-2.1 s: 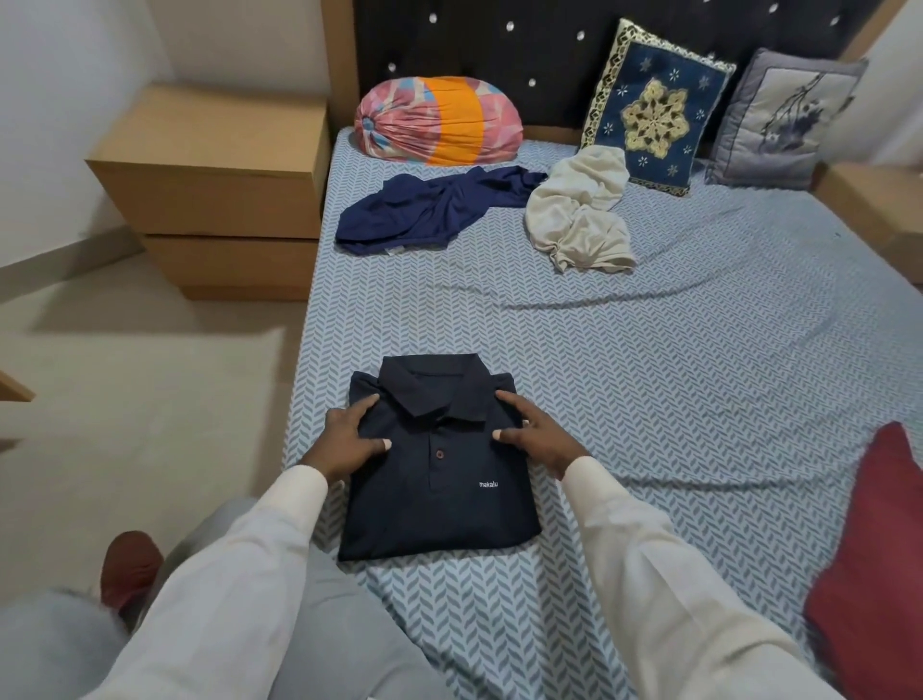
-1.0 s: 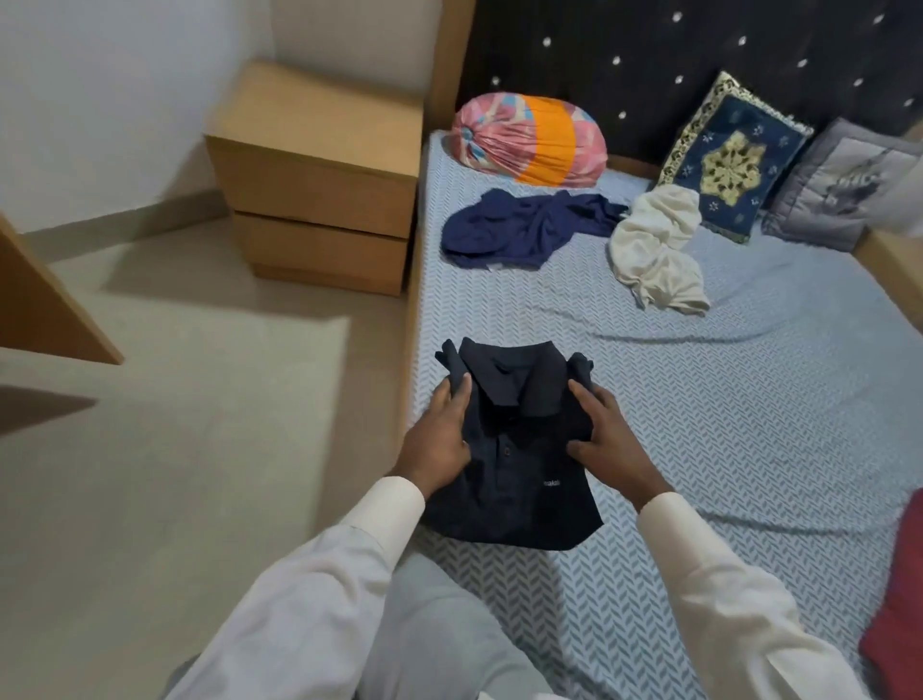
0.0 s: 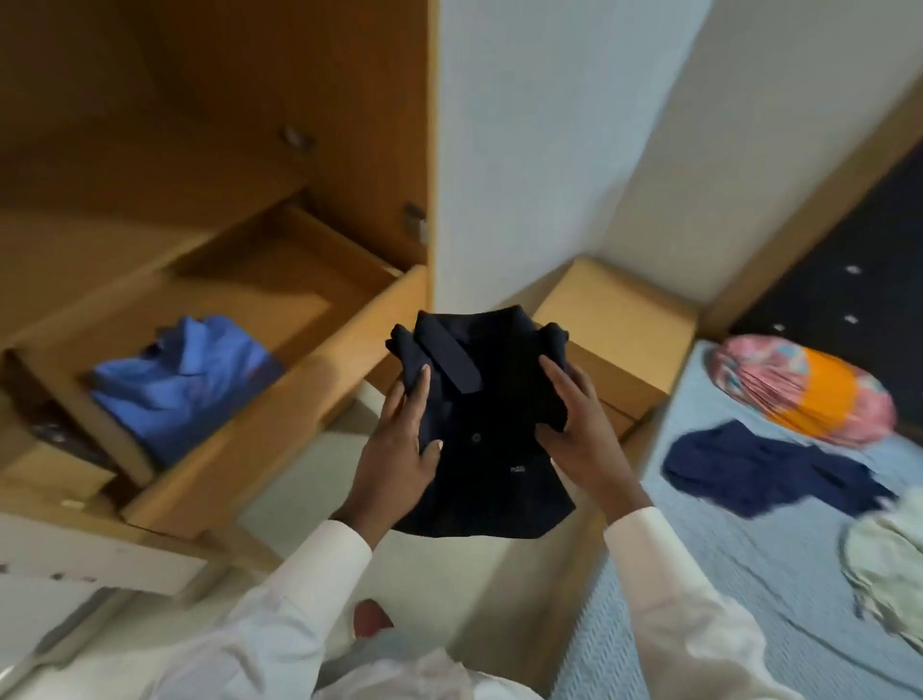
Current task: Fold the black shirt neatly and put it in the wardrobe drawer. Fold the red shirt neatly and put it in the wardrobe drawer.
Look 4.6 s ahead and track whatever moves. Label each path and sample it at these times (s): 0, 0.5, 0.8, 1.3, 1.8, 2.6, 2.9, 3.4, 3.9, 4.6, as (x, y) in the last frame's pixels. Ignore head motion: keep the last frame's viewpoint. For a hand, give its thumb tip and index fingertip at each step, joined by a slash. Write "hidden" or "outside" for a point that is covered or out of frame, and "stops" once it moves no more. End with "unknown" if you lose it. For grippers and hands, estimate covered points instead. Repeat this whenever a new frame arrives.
black polo shirt: (480, 429) (255, 271) (182, 320) (194, 363) (200, 364) (169, 377) (169, 377) hidden hidden hidden
left hand: (439, 437)/(424, 362) (210, 304)/(156, 235) (123, 347)/(60, 300) (144, 404)/(107, 373) (143, 405)/(102, 390) (251, 352)/(254, 337) (349, 488)/(358, 480) (460, 629)/(464, 621) (527, 621)/(529, 610) outside
right hand: (543, 431)/(542, 361) (318, 260)/(292, 196) (239, 286)/(193, 240) (256, 361)/(243, 330) (271, 364)/(276, 348) (323, 330)/(327, 304) (397, 479)/(403, 462) (494, 643)/(496, 625) (577, 649)/(578, 636) outside

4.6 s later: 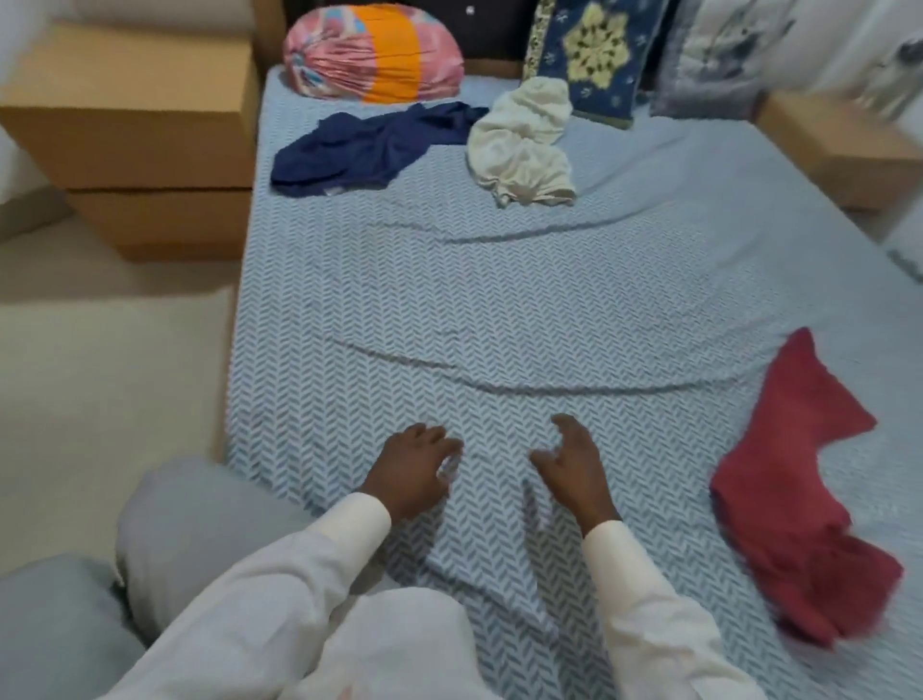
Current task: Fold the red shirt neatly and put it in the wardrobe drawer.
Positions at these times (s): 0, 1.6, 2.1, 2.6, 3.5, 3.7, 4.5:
red shirt: (790, 491) (381, 414) (354, 361) (387, 384) (294, 276) (302, 228) (310, 280)
left hand: (451, 475)/(456, 437) (343, 369)/(379, 386) (247, 308)/(286, 313) (352, 420)/(331, 380) (171, 24)/(201, 58) outside (242, 301)/(269, 288)
right hand: (531, 456)/(549, 425) (410, 463)/(392, 414) (443, 252)/(441, 258) (407, 408)/(426, 384) (391, 54)/(422, 54) (339, 14)/outside (318, 14)/(333, 48)

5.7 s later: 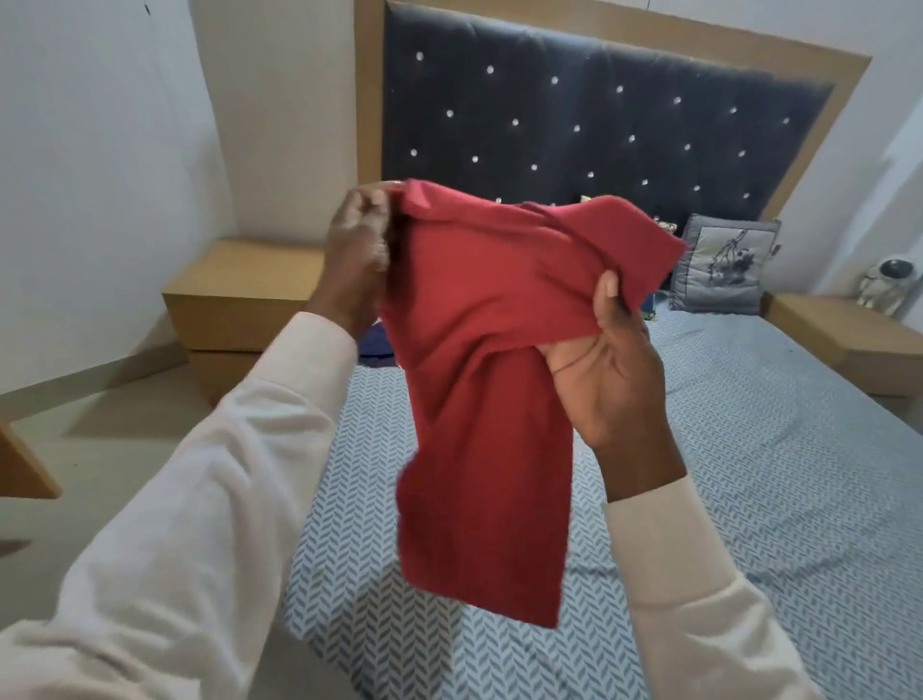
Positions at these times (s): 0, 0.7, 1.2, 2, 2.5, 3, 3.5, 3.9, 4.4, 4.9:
red shirt: (490, 375) (526, 496) (517, 493) (518, 521) (508, 519) (500, 478) (510, 520) (517, 271) (488, 332) (493, 452)
left hand: (391, 207)/(404, 201) (424, 576)/(411, 508) (375, 499)/(384, 493) (382, 576)/(392, 545) (478, 525)/(487, 518) (392, 420)/(394, 409) (358, 518)/(372, 527) (374, 154)/(404, 158) (362, 367)/(380, 350) (354, 545)/(374, 528)
right hand: (590, 274)/(571, 246) (530, 557)/(554, 516) (607, 490)/(605, 486) (554, 607)/(553, 579) (571, 482)/(582, 500) (664, 442)/(651, 430) (624, 528)/(616, 538) (718, 193)/(703, 195) (679, 379)/(676, 369) (690, 535)/(683, 530)

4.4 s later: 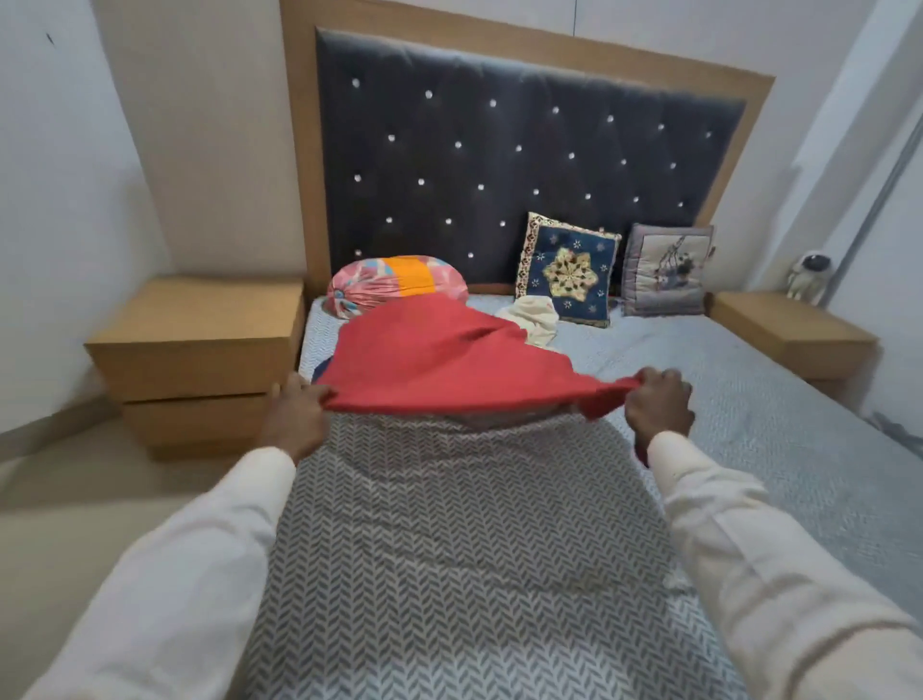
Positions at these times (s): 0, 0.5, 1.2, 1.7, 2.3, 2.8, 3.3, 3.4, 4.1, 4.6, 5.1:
red shirt: (447, 364) (462, 491) (488, 607) (495, 581) (488, 567) (496, 567) (501, 559) (509, 556) (474, 542) (459, 546) (464, 553)
left hand: (314, 414)/(333, 393) (319, 615)/(340, 591) outside (477, 680)/(472, 600) (507, 617)/(474, 556) (503, 595)/(490, 508) (500, 593)/(496, 487) (500, 593)/(496, 487) (386, 457)/(395, 433) (338, 447)/(331, 443) (309, 463)/(302, 447)
right hand: (641, 395)/(637, 384) (669, 554)/(661, 549) outside (752, 678)/(756, 699) (692, 600)/(695, 608) (679, 512)/(694, 509) (676, 491)/(683, 487) (644, 466)/(650, 455) (531, 447)/(504, 421) (533, 453)/(499, 432) (526, 454)/(499, 431)

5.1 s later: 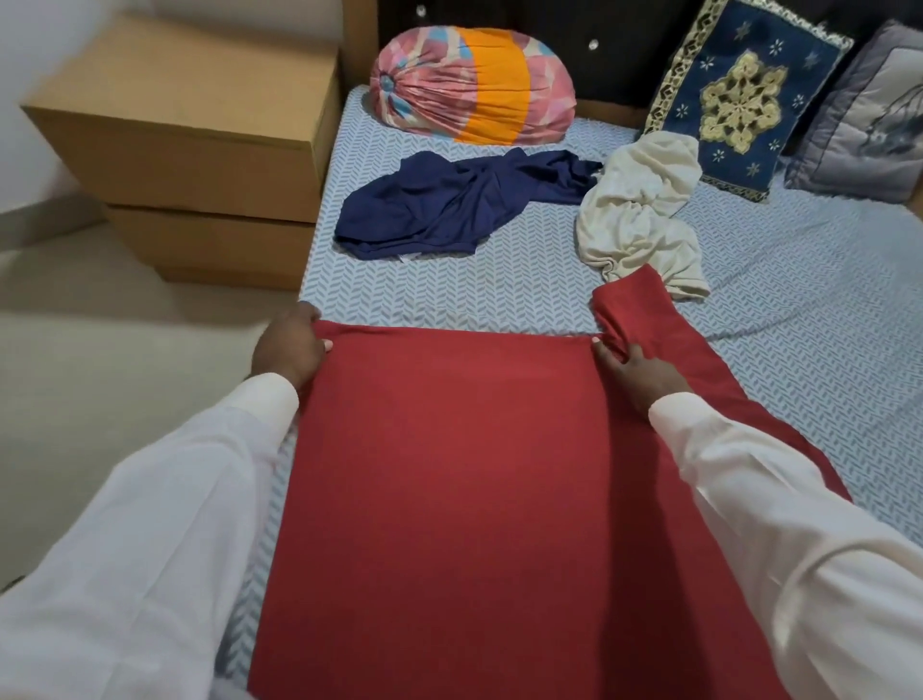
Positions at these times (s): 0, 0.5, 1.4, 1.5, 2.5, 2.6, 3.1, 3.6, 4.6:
red shirt: (519, 498) (536, 544) (564, 627) (565, 638) (580, 647) (582, 644) (589, 658) (580, 666) (564, 502)
left hand: (324, 344)/(316, 318) (320, 448)/(295, 453) (277, 651)/(244, 629) (298, 696)/(233, 646) outside outside outside outside (281, 541)/(280, 537)
right hand: (626, 381)/(593, 340) (555, 521)/(540, 474) outside outside outside outside outside outside (676, 536)/(681, 539)

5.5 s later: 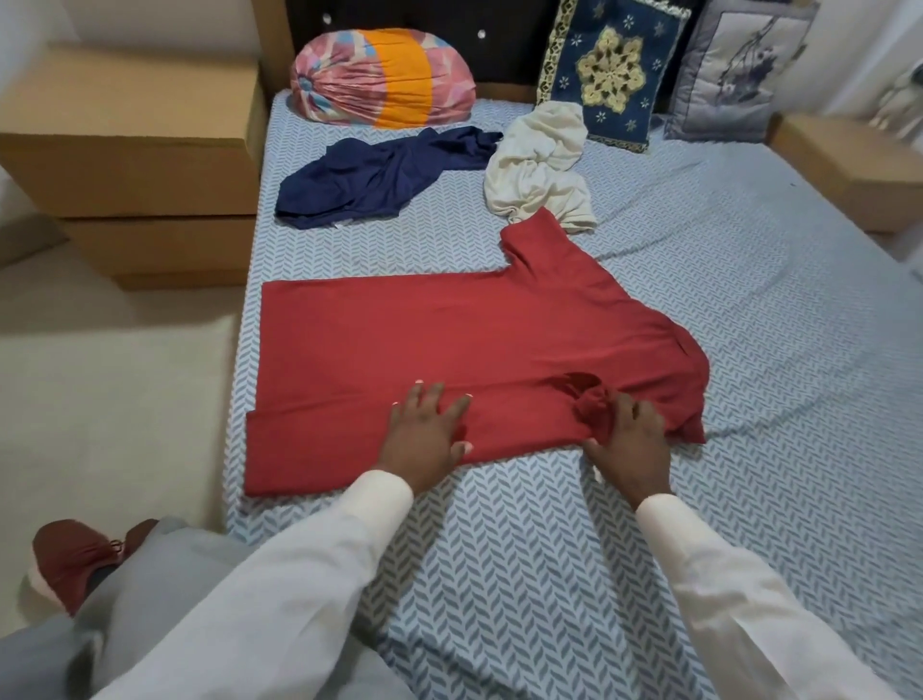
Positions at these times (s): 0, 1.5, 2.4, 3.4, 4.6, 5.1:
red shirt: (476, 361) (472, 361) (468, 355) (462, 357) (454, 372) (452, 371)
left hand: (465, 441)/(463, 395) (476, 451)/(467, 384) (475, 451)/(426, 379) (475, 451)/(426, 379) (326, 343)/(315, 322) (275, 283)/(279, 276)
right hand: (590, 445)/(617, 407) (668, 378)/(671, 372) (546, 333)/(557, 337) (570, 337)/(572, 319) (512, 305)/(513, 292) (517, 280)/(513, 272)

